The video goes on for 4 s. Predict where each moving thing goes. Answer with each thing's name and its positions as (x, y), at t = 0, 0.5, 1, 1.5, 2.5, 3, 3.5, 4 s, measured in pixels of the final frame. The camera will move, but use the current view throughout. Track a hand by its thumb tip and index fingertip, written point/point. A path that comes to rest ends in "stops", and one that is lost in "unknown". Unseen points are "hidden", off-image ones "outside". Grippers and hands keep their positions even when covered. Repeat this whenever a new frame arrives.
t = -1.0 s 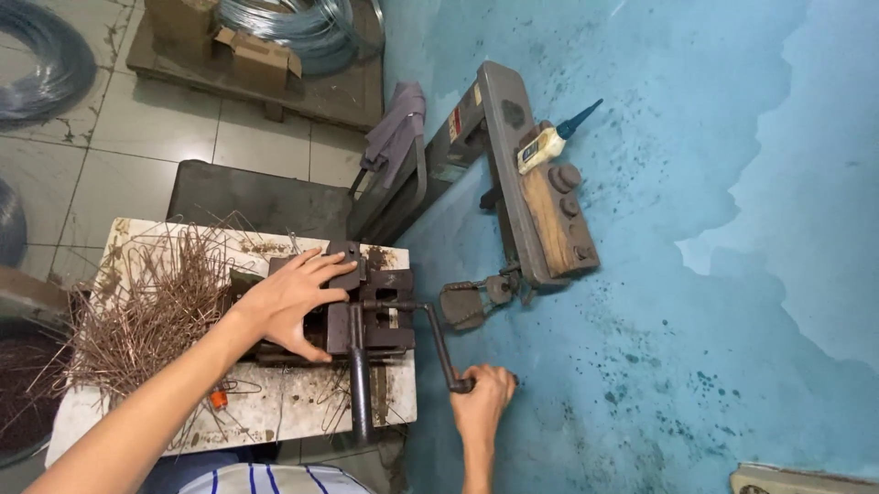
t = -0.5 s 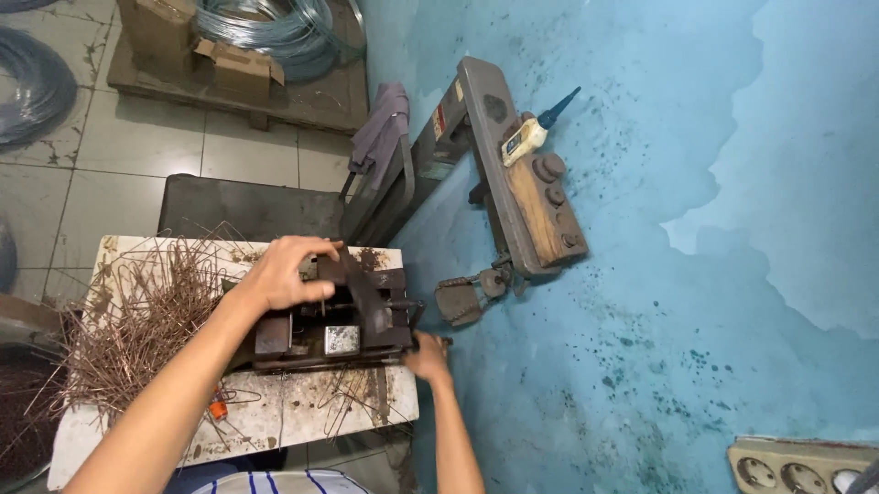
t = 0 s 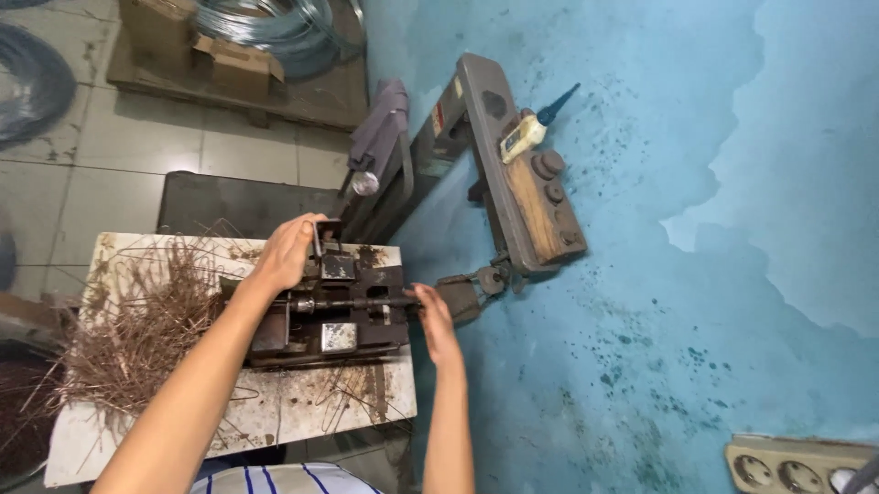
hinged metal clamp lever: (334, 226) (325, 165) stops
left hand: (302, 221)/(328, 222) (308, 183)/(309, 200) (309, 180)/(312, 198) (319, 238)/(300, 229) (303, 271)/(282, 250) (241, 278)/(245, 262) (245, 240)/(266, 255) (255, 239)/(267, 260)
right hand: (419, 290)/(411, 285) (410, 280)/(402, 289) (416, 283)/(409, 312) (440, 281)/(432, 291) (443, 285)/(435, 289) (429, 287)/(435, 295) (304, 309)/(301, 306) (317, 315)/(306, 311)

